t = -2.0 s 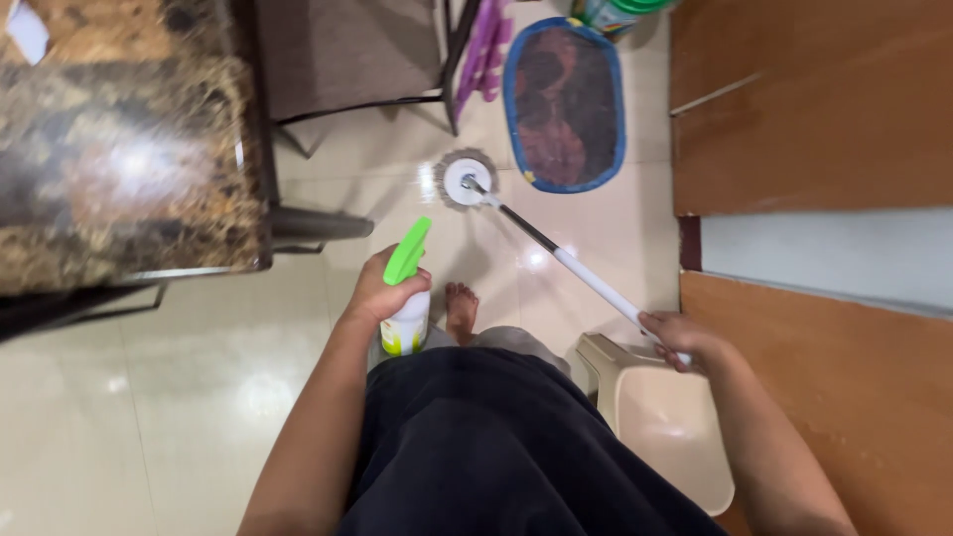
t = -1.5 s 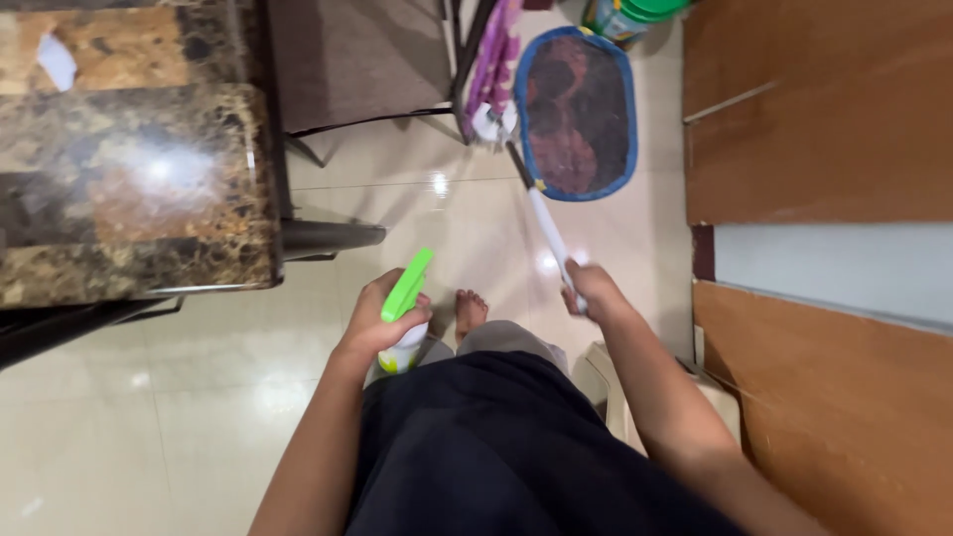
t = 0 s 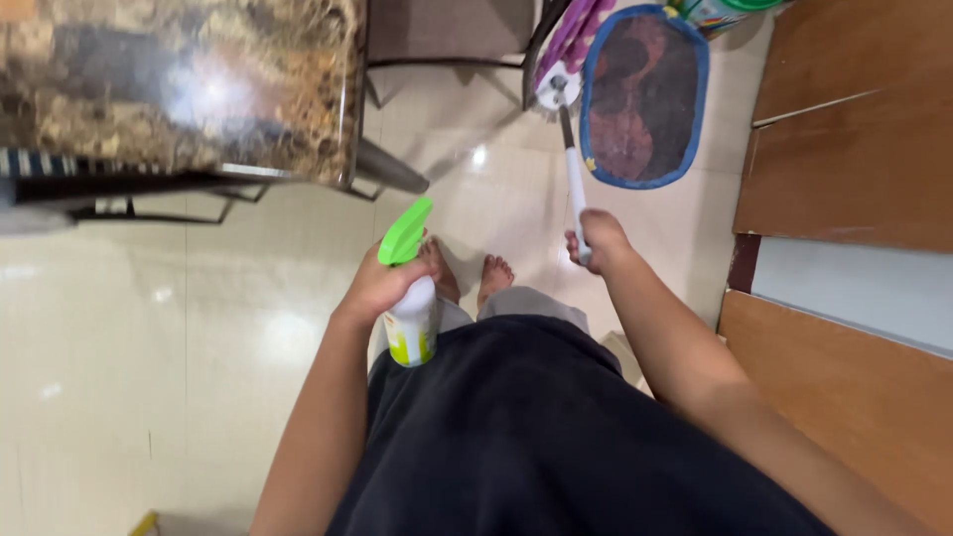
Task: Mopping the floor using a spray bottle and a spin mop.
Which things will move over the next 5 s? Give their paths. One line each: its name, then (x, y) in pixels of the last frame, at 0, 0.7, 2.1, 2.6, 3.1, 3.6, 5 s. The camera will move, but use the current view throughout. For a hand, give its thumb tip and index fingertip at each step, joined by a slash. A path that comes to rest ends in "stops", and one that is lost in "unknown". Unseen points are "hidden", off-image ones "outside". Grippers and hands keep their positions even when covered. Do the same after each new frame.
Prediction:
white spray bottle with green trigger: (410, 293) (371, 396) (377, 480) (423, 494) (408, 502) (370, 470) (322, 510)
spin mop with white handle: (572, 156) (553, 204) (540, 276) (561, 280) (564, 314) (532, 445) (533, 322)
left hand: (430, 265)/(426, 235) (389, 366)/(381, 334) (398, 456)/(398, 423) (445, 475)/(438, 447) (435, 481)/(424, 442) (389, 453)/(387, 420) (329, 472)/(333, 463)
right hand: (584, 218)/(578, 221) (571, 266)/(570, 258) (565, 341)/(573, 325) (591, 346)/(593, 323) (594, 382)/(595, 354) outside/(570, 516) (559, 383)/(564, 372)

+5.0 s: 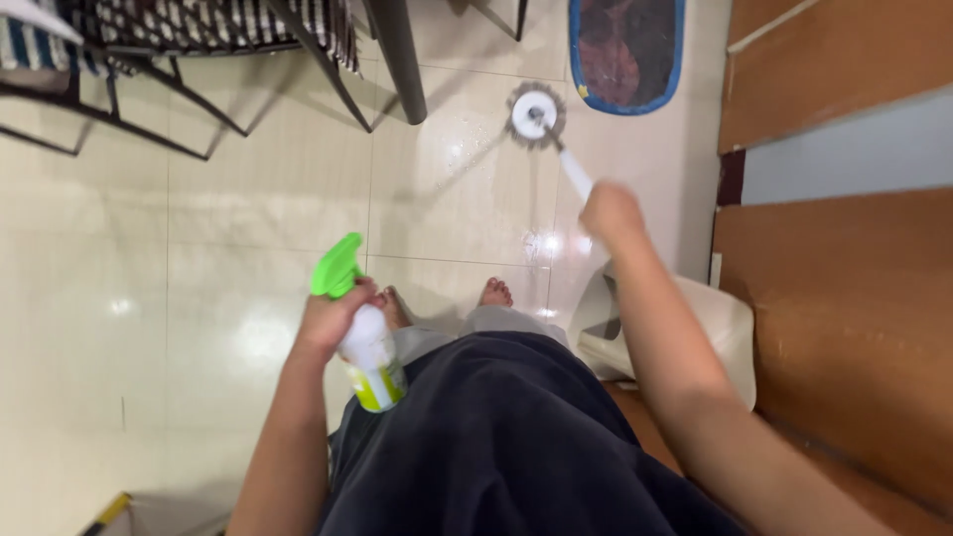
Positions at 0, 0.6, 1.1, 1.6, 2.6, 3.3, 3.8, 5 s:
white spray bottle with green trigger: (362, 331) (421, 302) (418, 317) (381, 301) (234, 229) (311, 240) (390, 231) (434, 245)
spin mop with white handle: (564, 155) (602, 232) (596, 159) (571, 203) (507, 153) (544, 111) (565, 201) (587, 239)
left hand: (370, 287)/(371, 285) (420, 262)/(414, 244) (436, 285)/(410, 254) (391, 271)/(384, 246) (249, 198)/(250, 174) (327, 211)/(323, 188) (407, 203)/(403, 182) (458, 220)/(455, 199)
right hand: (594, 216)/(596, 208) (650, 305)/(643, 294) (632, 199)/(633, 188) (615, 290)/(603, 270) (535, 235)/(536, 222) (567, 178)/(567, 170) (603, 284)/(599, 273) (627, 330)/(621, 307)

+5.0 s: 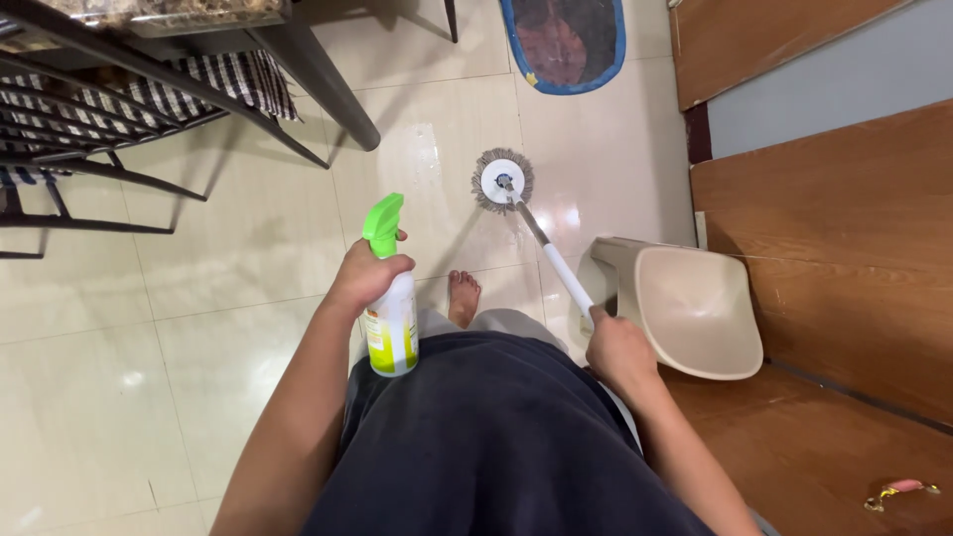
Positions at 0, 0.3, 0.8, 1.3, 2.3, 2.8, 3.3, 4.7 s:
white spray bottle with green trigger: (390, 293) (363, 322) (376, 323) (361, 340) (327, 346) (315, 345) (325, 333) (322, 359)
spin mop with white handle: (546, 247) (536, 159) (516, 174) (512, 206) (490, 215) (454, 147) (477, 242) (448, 123)
left hand: (408, 263)/(403, 240) (373, 289)/(367, 267) (386, 291)/(378, 268) (368, 306)/(358, 284) (334, 314)/(327, 292) (323, 313)/(316, 289) (331, 300)/(324, 277) (324, 327)/(316, 305)
right hand: (604, 332)/(595, 308) (587, 230)/(581, 211) (555, 245)/(555, 236) (561, 274)/(559, 265) (549, 285)/(542, 266) (491, 215)/(493, 207) (533, 316)/(528, 295) (487, 186)/(489, 178)

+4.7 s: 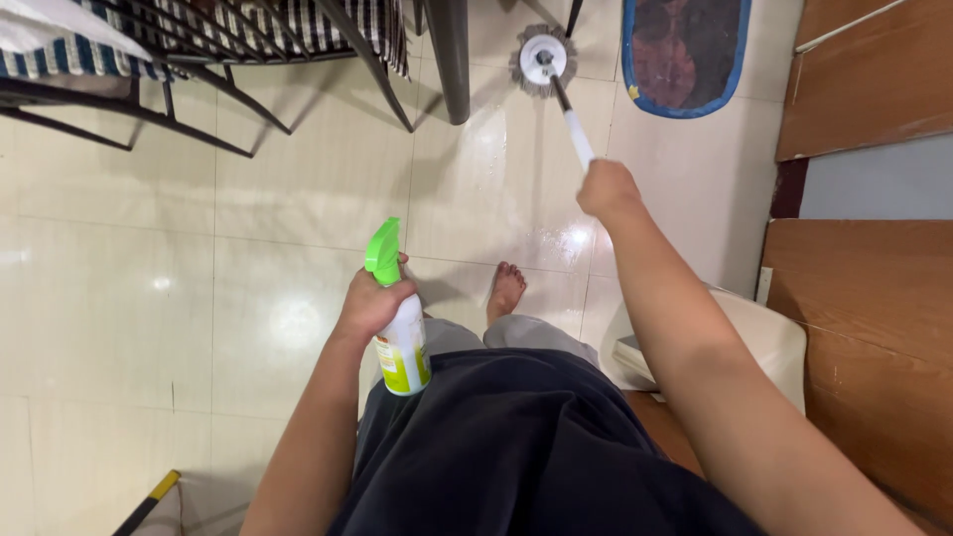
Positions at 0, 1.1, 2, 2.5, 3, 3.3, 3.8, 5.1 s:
white spray bottle with green trigger: (399, 314) (361, 296) (382, 318) (411, 298) (406, 311) (419, 307) (392, 295) (415, 309)
spin mop with white handle: (570, 115) (534, 108) (521, 119) (561, 225) (525, 112) (531, 143) (538, 180) (503, 192)
left hand: (410, 284)/(404, 261) (369, 259)/(363, 239) (386, 285)/(387, 280) (421, 266)/(414, 245) (410, 278)/(401, 258) (430, 276)/(417, 251) (403, 264)/(394, 242) (418, 274)/(408, 255)
right hand: (591, 187)/(593, 179) (557, 171)/(561, 169) (546, 193)/(549, 187) (620, 317)/(609, 291) (576, 174)/(571, 161) (583, 218)/(580, 201) (593, 260)/(586, 238) (597, 245)/(570, 224)

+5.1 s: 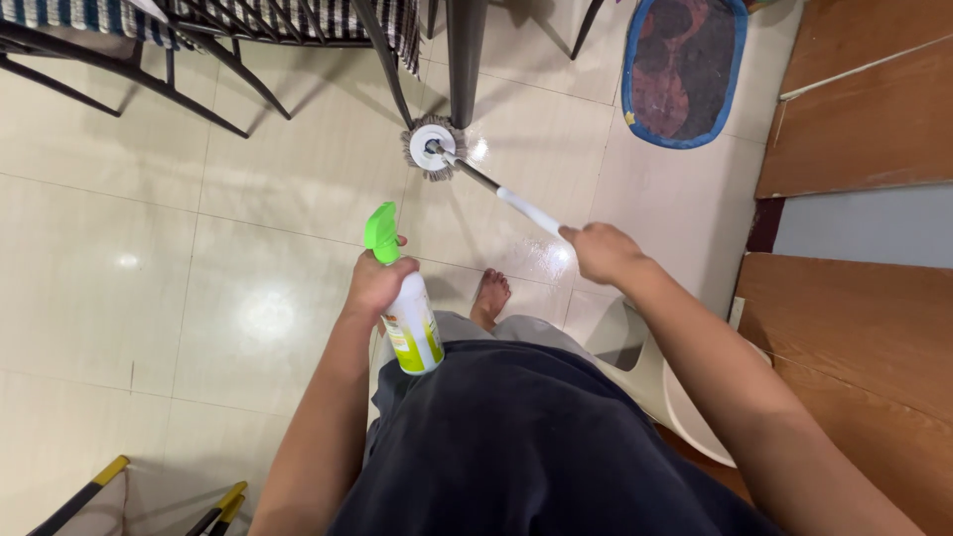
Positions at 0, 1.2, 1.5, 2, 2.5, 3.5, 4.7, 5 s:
white spray bottle with green trigger: (405, 298) (292, 121) (350, 55) (319, 34) (269, 65) (183, 230) (201, 227) (230, 221)
spin mop with white handle: (502, 192) (407, 166) (391, 138) (389, 154) (385, 117) (399, 77) (390, 127) (379, 166)
black metal chair with checkered cushion: (305, 25) (305, 25) (305, 25) (278, 2) (230, 3) (282, 12) stops
left hand: (412, 263)/(403, 243) (314, 140)/(315, 40) (358, 67)/outside (359, 42)/outside (285, 63)/(281, 6) (203, 201)/(209, 178) (216, 190)/(219, 181) (250, 183)/(249, 178)
right hand: (588, 252)/(563, 230) (449, 239)/(444, 224) (440, 208)/(438, 204) (404, 257)/(427, 235) (397, 197)/(413, 175) (408, 143)/(414, 130) (378, 210)/(383, 208) (395, 249)/(407, 240)

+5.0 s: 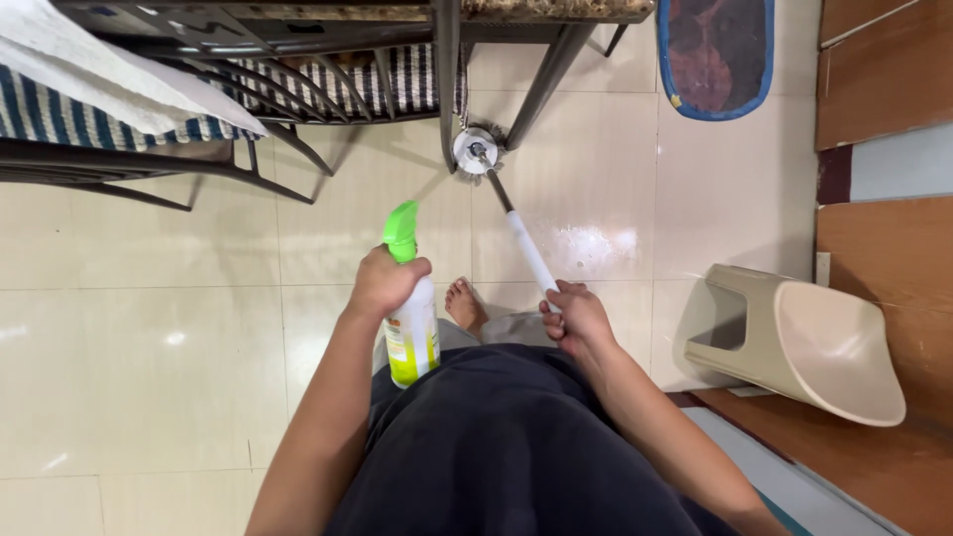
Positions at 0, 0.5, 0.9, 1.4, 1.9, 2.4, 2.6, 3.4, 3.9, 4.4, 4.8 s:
white spray bottle with green trigger: (408, 304) (373, 320) (406, 298) (416, 290) (423, 309) (522, 330) (537, 336) (572, 352) (580, 366) (608, 337) (608, 331)
spin mop with white handle: (512, 216) (517, 135) (522, 213) (533, 260) (523, 232) (621, 228) (616, 186) (664, 258) (583, 196) (679, 262) (653, 160)
left hand: (423, 265)/(411, 258) (381, 279)/(371, 271) (418, 259)/(413, 258) (434, 252)/(422, 247) (431, 267)/(422, 267) (540, 289)/(518, 286) (555, 297)/(538, 293) (577, 317)/(560, 305) (580, 335)/(558, 324) (616, 299)/(588, 294) (620, 298)/(587, 290)
right hand: (549, 293)/(550, 281) (527, 203)/(526, 199) (560, 297)/(562, 278) (561, 335)/(552, 317) (520, 259)/(521, 265) (642, 262)/(638, 266) (627, 210)/(626, 224) (710, 301)/(694, 284) (614, 218)/(607, 220) (744, 307)/(725, 293) (692, 196)/(675, 192)

